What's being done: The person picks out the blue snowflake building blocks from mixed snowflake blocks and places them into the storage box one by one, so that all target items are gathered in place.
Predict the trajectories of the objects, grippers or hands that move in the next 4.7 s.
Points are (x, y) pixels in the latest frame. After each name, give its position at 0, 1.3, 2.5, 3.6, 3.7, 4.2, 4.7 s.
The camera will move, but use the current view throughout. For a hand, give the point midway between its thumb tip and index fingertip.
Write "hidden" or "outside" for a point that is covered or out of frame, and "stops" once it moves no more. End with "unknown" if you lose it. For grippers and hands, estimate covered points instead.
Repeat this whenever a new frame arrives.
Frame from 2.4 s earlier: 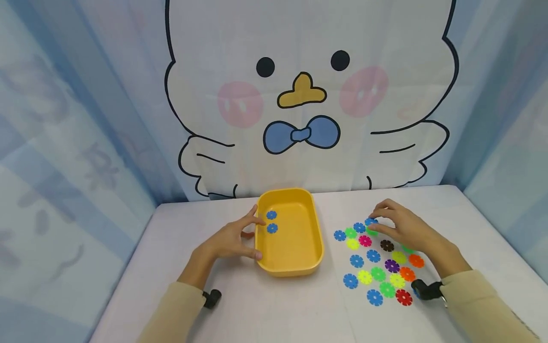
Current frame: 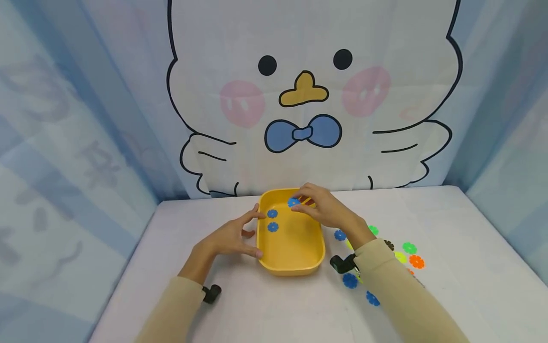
blue snowflake block: (294, 203) (274, 214) (272, 232) stops
right hand: (292, 205) (273, 217) (274, 228) (319, 220) (325, 220) (353, 220) (384, 222)

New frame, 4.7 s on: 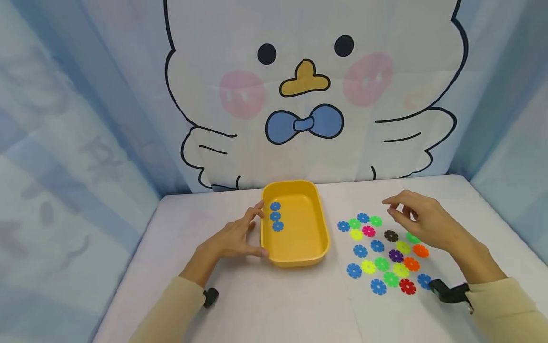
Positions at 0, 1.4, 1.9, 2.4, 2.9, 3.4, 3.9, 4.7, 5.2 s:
blue snowflake block: (377, 246) (377, 246) (377, 246) (377, 246) (378, 247) (379, 247) (380, 237) (358, 222) (335, 217)
right hand: (387, 212) (391, 232) (380, 239) (372, 249) (373, 249) (372, 249) (375, 240) (352, 225) (333, 220)

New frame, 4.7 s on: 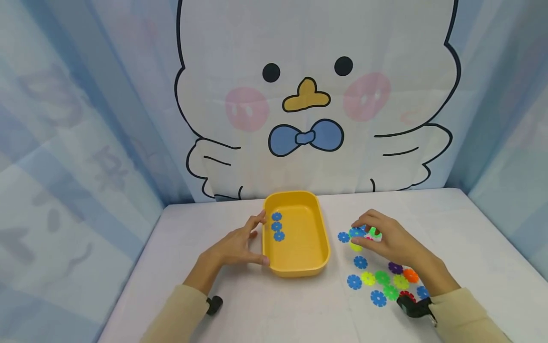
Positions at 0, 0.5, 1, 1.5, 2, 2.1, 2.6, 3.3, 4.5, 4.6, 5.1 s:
blue snowflake block: (357, 232) (335, 227) (321, 228) (309, 225) (296, 225) (295, 227) (286, 231) (281, 240) (278, 247) stops
right hand: (352, 235) (332, 230) (319, 231) (306, 228) (294, 228) (292, 229) (282, 234) (279, 241) (276, 244) (278, 245) (290, 245)

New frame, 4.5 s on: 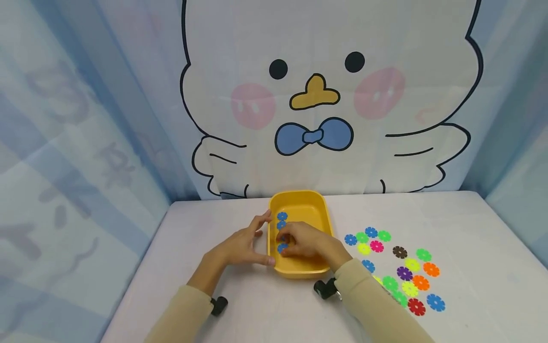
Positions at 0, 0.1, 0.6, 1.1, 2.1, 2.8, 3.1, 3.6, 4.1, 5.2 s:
right hand: (281, 245) (283, 246) (295, 247) (317, 243) (363, 237) (365, 251) (366, 255) (365, 258) (362, 263) (360, 264)

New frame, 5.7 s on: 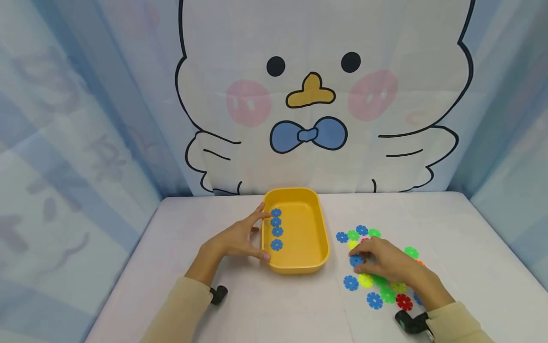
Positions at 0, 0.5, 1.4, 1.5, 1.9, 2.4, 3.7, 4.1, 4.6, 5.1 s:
blue snowflake block: (356, 260) (350, 246) (329, 228) (324, 227) (313, 227) (303, 228) (283, 250) (280, 257) stops
right hand: (350, 261) (345, 247) (326, 232) (322, 232) (310, 231) (300, 231) (280, 252) (277, 259) (277, 256) (291, 253)

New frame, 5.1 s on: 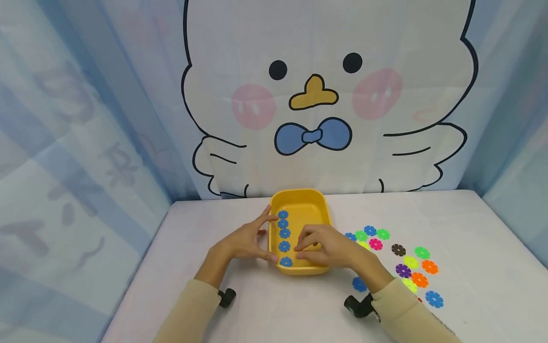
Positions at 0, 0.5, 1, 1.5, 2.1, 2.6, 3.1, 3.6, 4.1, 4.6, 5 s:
blue snowflake block: (350, 236) (350, 236) (350, 236) (350, 236) (350, 236) (350, 236) (347, 236) (349, 237) (351, 241) (350, 225) (341, 218)
right hand: (297, 254) (318, 242) (336, 230) (344, 227) (348, 228) (345, 234) (345, 236) (345, 237) (346, 242) (345, 228) (336, 220)

